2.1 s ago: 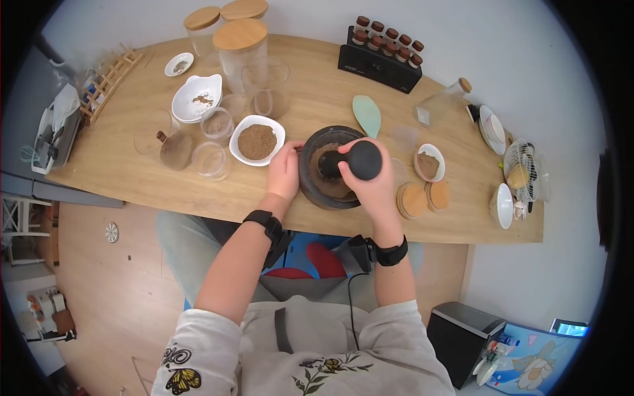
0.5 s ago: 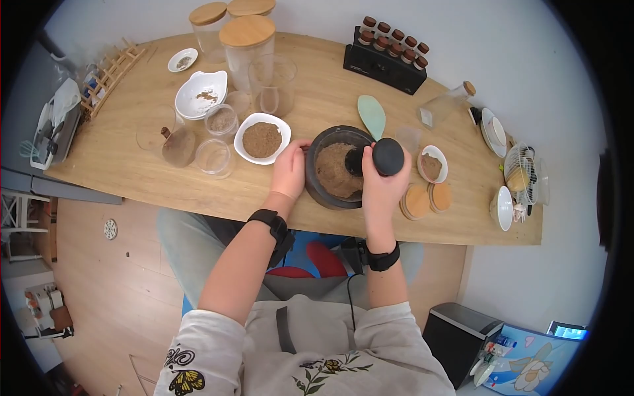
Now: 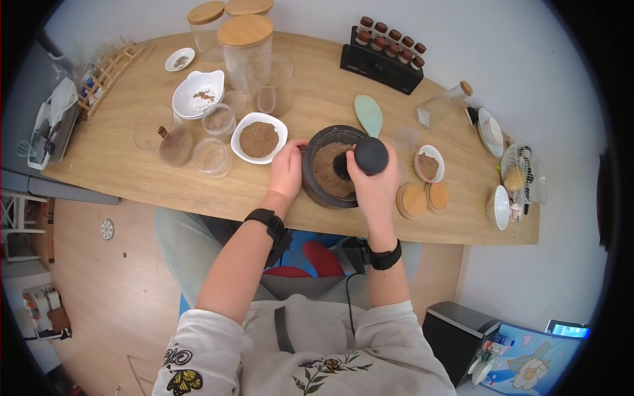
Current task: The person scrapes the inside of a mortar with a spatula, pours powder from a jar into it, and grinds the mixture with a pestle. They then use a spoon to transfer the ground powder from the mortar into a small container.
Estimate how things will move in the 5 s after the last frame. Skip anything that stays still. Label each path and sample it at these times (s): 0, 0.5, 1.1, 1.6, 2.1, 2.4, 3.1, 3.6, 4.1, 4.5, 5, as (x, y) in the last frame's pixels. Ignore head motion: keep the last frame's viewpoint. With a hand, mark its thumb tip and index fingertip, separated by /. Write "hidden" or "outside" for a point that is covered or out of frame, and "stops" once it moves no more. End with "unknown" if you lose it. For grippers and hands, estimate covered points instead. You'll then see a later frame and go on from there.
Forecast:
black pestle: (362, 159) (353, 164) (351, 162) (356, 162) (345, 167) (344, 173) (344, 180) (353, 174) (346, 177) (355, 173) (364, 169)
right hand: (347, 155)/(368, 143) (341, 163)/(359, 145) (340, 166)/(357, 145) (341, 164)/(362, 144) (332, 175)/(348, 150) (329, 184)/(340, 161) (331, 188)/(345, 166) (335, 184)/(349, 162) (333, 184)/(348, 162) (336, 177)/(357, 156) (343, 168)/(366, 150)

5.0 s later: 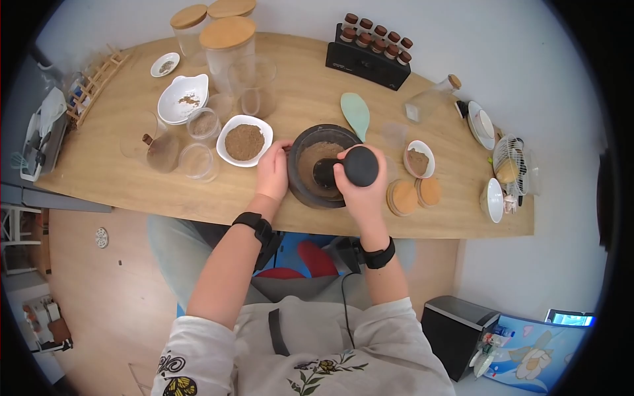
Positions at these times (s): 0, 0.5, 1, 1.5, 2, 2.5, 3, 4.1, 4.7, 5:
black pestle: (350, 168) (335, 161) (337, 163) (336, 161) (339, 165) (341, 164) (333, 173) (367, 155) (345, 155) (343, 159)
right hand: (328, 168)/(351, 149) (322, 167)/(344, 145) (325, 165)/(345, 142) (323, 166)/(343, 144) (322, 170)/(343, 146) (323, 171)/(341, 147) (319, 181)/(334, 156) (359, 149)/(384, 141) (327, 162)/(350, 140) (325, 166)/(348, 143)

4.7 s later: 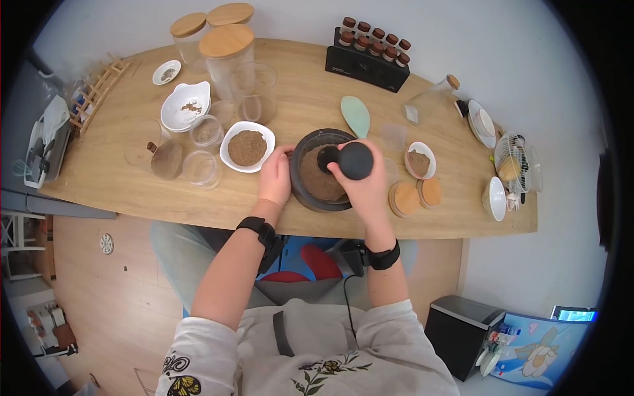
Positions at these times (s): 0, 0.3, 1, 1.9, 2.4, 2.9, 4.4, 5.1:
black pestle: (346, 159) (344, 163) (348, 159) (329, 168) (348, 164) (351, 162) (338, 162) (346, 160)
right hand: (328, 166)/(351, 145) (327, 170)/(349, 147) (329, 164)/(356, 145) (313, 181)/(329, 153) (331, 163)/(358, 146) (332, 159)/(363, 143) (322, 166)/(352, 142) (331, 164)/(355, 144)

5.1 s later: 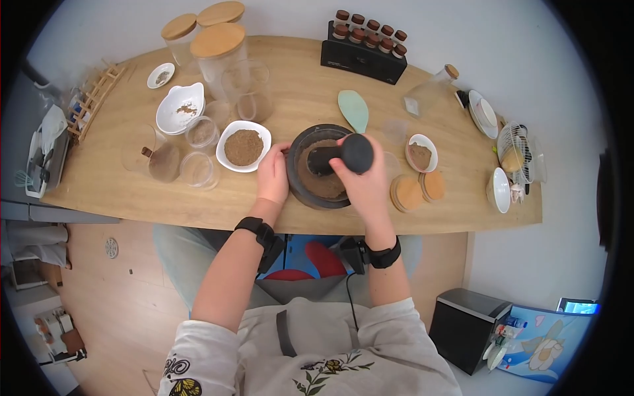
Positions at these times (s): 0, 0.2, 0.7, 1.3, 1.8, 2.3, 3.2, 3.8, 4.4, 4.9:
black pestle: (343, 156) (342, 156) (349, 155) (338, 157) (346, 157) (337, 161) (344, 161) (349, 160) (345, 166) (363, 161)
right hand: (327, 161)/(352, 139) (327, 159)/(352, 136) (330, 159)/(356, 136) (323, 163)/(346, 138) (326, 163)/(352, 137) (323, 164)/(348, 140) (332, 158)/(356, 139) (334, 154)/(360, 140) (332, 164)/(355, 142) (351, 156)/(375, 144)

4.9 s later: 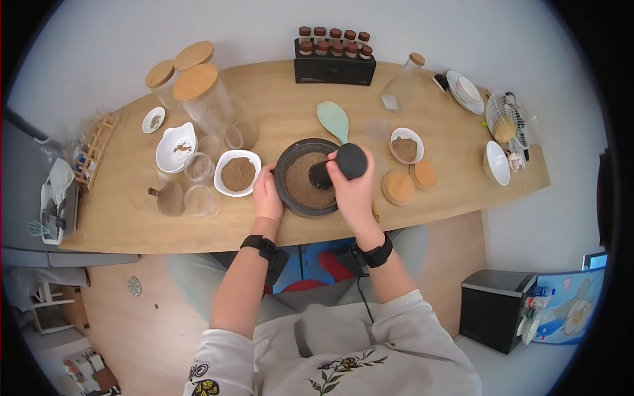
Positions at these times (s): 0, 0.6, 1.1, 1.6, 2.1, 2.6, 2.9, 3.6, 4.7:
black pestle: (341, 166) (354, 164) (341, 151) (331, 157) (334, 158) (330, 161) (332, 162) (325, 167) (326, 165)
right hand: (328, 164)/(349, 148) (340, 162)/(367, 142) (323, 155)/(346, 128) (316, 160)/(332, 138) (316, 161)/(334, 138) (312, 167)/(333, 140) (315, 165)/(334, 143) (307, 179)/(327, 145) (313, 171)/(323, 145)

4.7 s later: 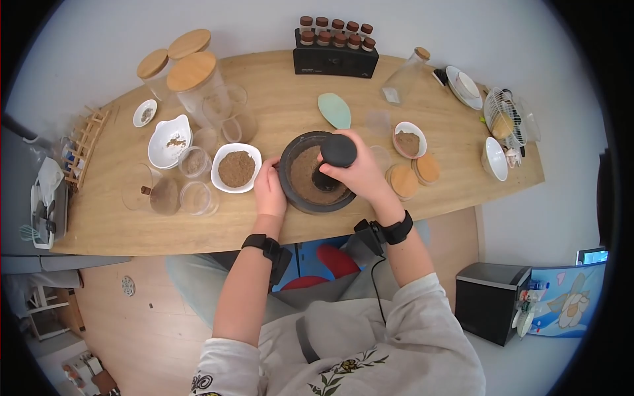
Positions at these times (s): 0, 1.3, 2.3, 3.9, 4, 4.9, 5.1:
black pestle: (334, 159) (325, 160) (327, 164) (333, 159) (324, 164) (337, 163) (327, 171)
right hand: (321, 166)/(331, 138) (312, 168)/(318, 151) (318, 168)/(323, 153) (316, 163)/(321, 156) (311, 172)/(316, 163) (319, 170)/(326, 154) (316, 177)/(321, 166)

